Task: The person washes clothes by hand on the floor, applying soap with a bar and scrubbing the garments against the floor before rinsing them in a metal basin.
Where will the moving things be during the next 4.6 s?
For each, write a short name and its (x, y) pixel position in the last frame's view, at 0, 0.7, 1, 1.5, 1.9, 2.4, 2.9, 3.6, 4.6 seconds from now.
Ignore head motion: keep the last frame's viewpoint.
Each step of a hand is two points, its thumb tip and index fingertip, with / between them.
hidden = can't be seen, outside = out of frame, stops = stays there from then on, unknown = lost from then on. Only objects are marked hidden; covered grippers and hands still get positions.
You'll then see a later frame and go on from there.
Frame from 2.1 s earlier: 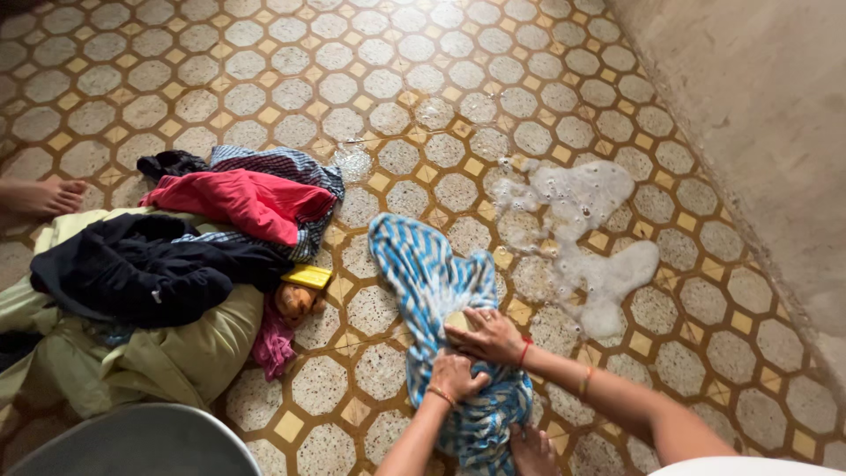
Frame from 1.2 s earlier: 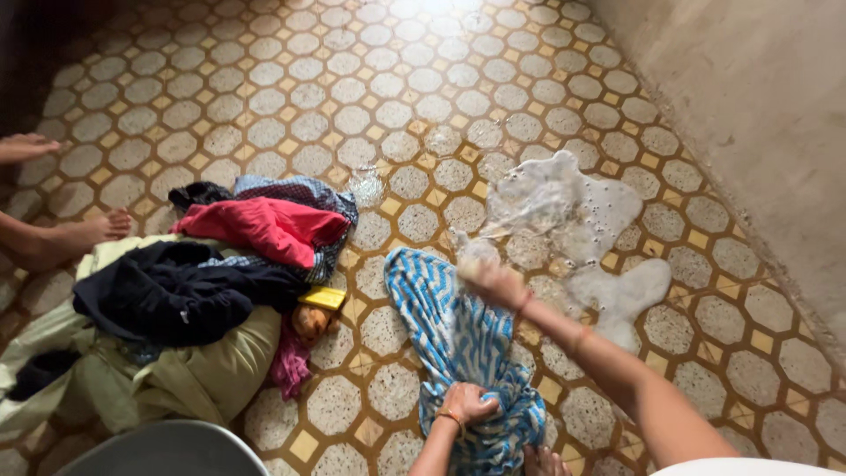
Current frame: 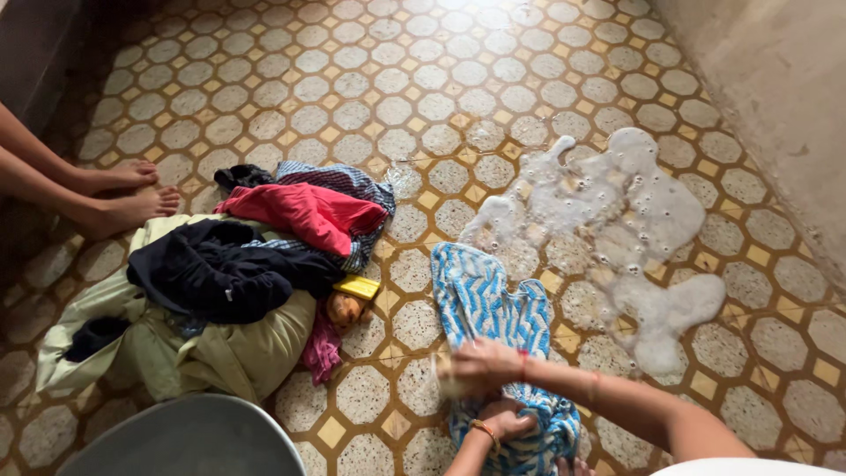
blue and white zigzag cloth: (505, 346) (507, 346) (509, 372) (516, 412) (492, 353) (489, 390) (488, 415) (483, 400) (484, 392)
cream oval scrub brush: (449, 373) (536, 254) stops
left hand: (538, 417)/(527, 410) (541, 409)/(525, 408) (534, 407)/(518, 398) (464, 366)/(457, 362) (472, 313)/(453, 292) (475, 363)/(449, 336) (492, 376)/(476, 365) (460, 327)/(435, 323) (478, 376)/(460, 374)
right hand: (455, 339)/(443, 325) (466, 299)/(457, 272) (489, 353)/(498, 314) (522, 364)/(528, 348) (524, 323)/(526, 304) (495, 362)/(513, 320) (489, 398)/(492, 376) (490, 434)/(486, 385) (498, 406)/(483, 366)

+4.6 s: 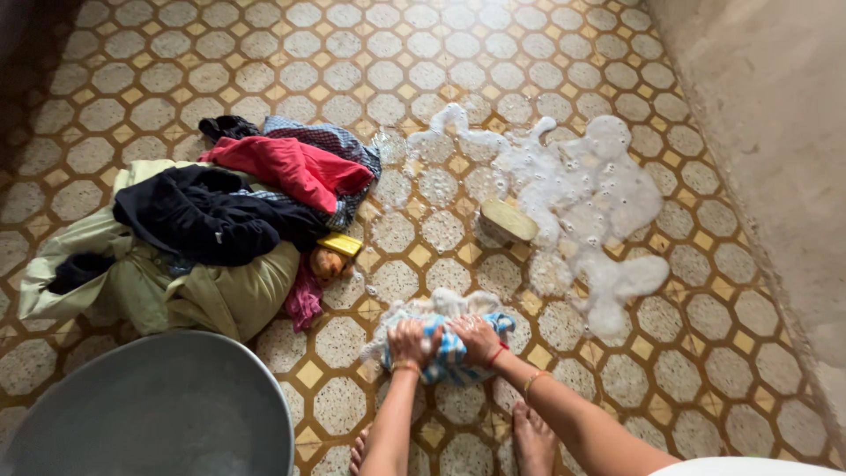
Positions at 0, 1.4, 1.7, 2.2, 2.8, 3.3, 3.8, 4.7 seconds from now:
blue and white zigzag cloth: (446, 346) (509, 183) (490, 218) (485, 206) (485, 206) (485, 206) (488, 211) (507, 213)
cream oval scrub brush: (508, 221) (508, 221) (508, 221) (503, 226) (466, 330) (505, 389) (337, 312) (337, 312)
left hand: (442, 330)/(425, 328) (402, 234)/(380, 219) (438, 337)/(419, 322) (435, 350)/(418, 289) (415, 313)/(419, 290) (480, 389)/(498, 349) (422, 266)/(421, 245) (467, 172)/(470, 165)
right hand: (458, 358)/(447, 322) (680, 211)/(707, 198) (605, 271)/(624, 266) (518, 213)/(513, 220) (472, 336)/(478, 336) (546, 291)/(552, 290) (571, 255)/(573, 242) (636, 239)/(628, 235)

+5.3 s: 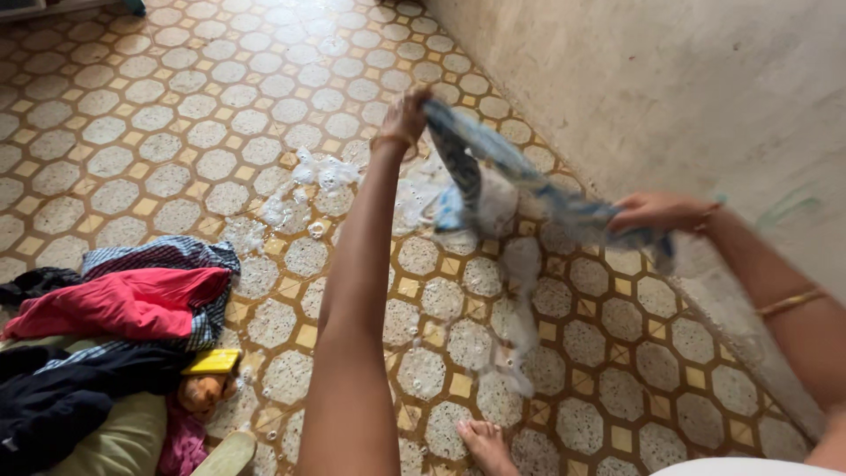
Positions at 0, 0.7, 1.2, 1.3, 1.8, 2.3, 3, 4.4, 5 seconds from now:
blue and white zigzag cloth: (516, 172) (433, 307) (411, 330) (409, 336) (408, 330) (408, 330) (413, 328) (406, 361) (417, 361)
left hand: (421, 112)/(429, 97) (314, 283)/(312, 282) (371, 392)/(347, 370) (369, 397)/(344, 375) (354, 391)/(345, 363) (357, 390)/(342, 363) (360, 390)/(342, 365) (362, 394)/(351, 383) (375, 385)/(362, 340)
right hand: (607, 229)/(603, 234) (365, 418)/(369, 404) (393, 357)/(399, 349) (419, 309)/(434, 294) (425, 341)/(436, 312) (393, 387)/(393, 361) (386, 347)/(389, 321) (381, 374)/(389, 365) (384, 383)/(389, 338)

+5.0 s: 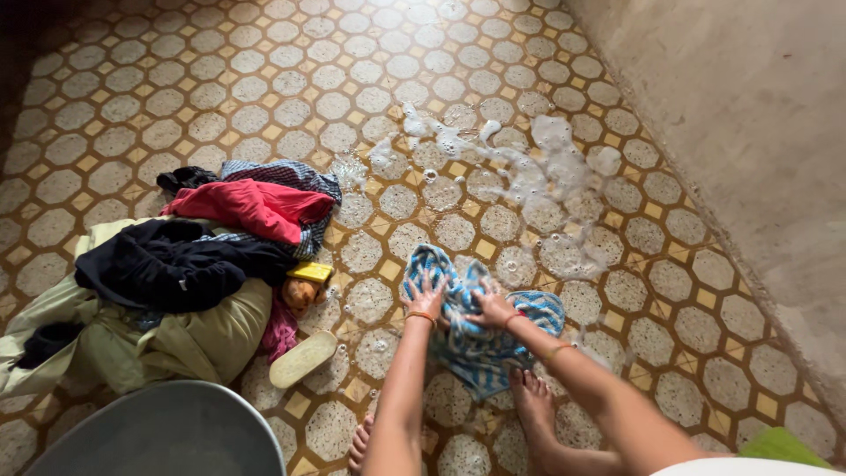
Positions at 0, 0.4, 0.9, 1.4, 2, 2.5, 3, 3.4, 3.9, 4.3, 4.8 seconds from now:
blue and white zigzag cloth: (478, 321) (480, 361) (475, 351) (594, 219) (640, 222) stops
black leggings: (172, 267) (172, 267) (172, 267) (172, 267) (172, 267) (172, 267) (184, 267) (367, 251) (492, 293) (508, 286) (448, 315)
left hand: (447, 324)/(442, 282) (449, 342)/(450, 320) (455, 334)/(461, 313) (607, 254)/(573, 226) (438, 282)/(435, 279) (228, 314)/(218, 314) (197, 262)/(183, 262) (358, 188)/(344, 184) (549, 245)/(539, 226) (463, 265)/(457, 290) (412, 268)/(381, 268)
right hand: (459, 321)/(468, 286) (475, 348)/(472, 311) (511, 350)/(495, 316) (672, 201)/(674, 195) (479, 352)/(482, 339) (466, 379)/(454, 339) (466, 382)/(459, 318) (455, 330)/(468, 301) (500, 262)/(501, 253) (521, 270)/(512, 245) (489, 291)/(486, 273)

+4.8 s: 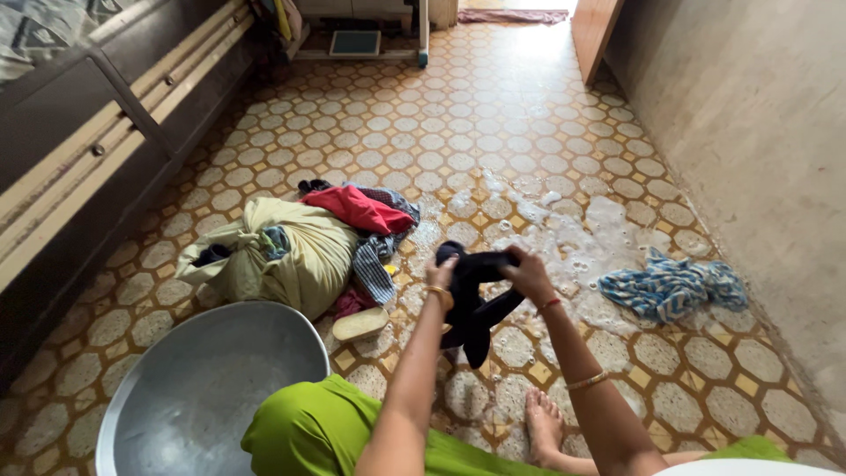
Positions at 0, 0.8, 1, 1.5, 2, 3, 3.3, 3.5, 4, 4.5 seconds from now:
black leggings: (473, 297) (481, 320) (484, 319) (508, 300) (513, 312) (519, 287) (500, 283) (470, 304) (515, 296) (512, 288)
left hand: (454, 251)/(433, 250) (495, 248)/(499, 256) (506, 271)/(495, 269) (491, 250)/(481, 223) (490, 232)/(497, 254) (456, 238)/(459, 240) (455, 215)/(465, 219) (468, 214)/(471, 226) (486, 271)/(466, 276) (477, 248)/(480, 246)
right hand: (500, 264)/(502, 253) (499, 280)/(495, 254) (501, 267)/(496, 254) (511, 244)/(512, 240) (526, 241)/(516, 228) (532, 214)/(529, 219) (531, 226)/(535, 229) (494, 258)/(496, 249) (526, 228)/(518, 226) (535, 227)/(523, 227)

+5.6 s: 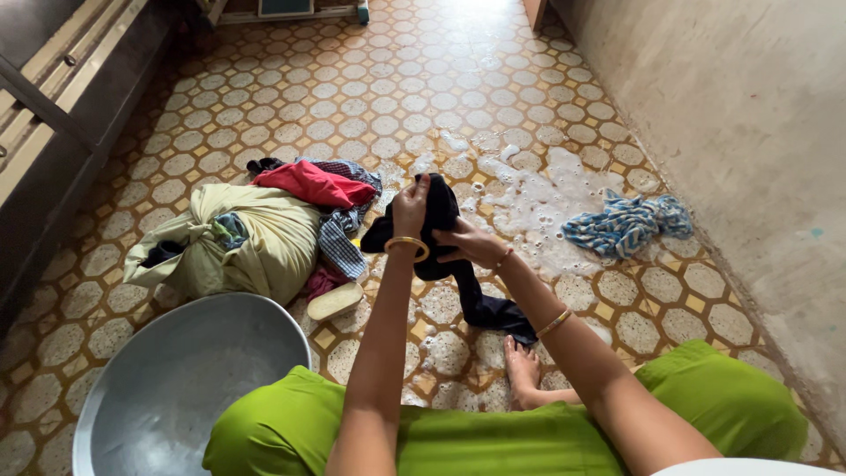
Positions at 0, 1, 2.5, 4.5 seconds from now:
black leggings: (439, 245) (437, 249) (453, 285) hidden
left hand: (425, 176)/(429, 195) (353, 234)/(344, 252) (459, 194)/(448, 208) unknown
right hand: (440, 232)/(434, 223) (586, 174)/(581, 187) (461, 209)/(453, 201) unknown

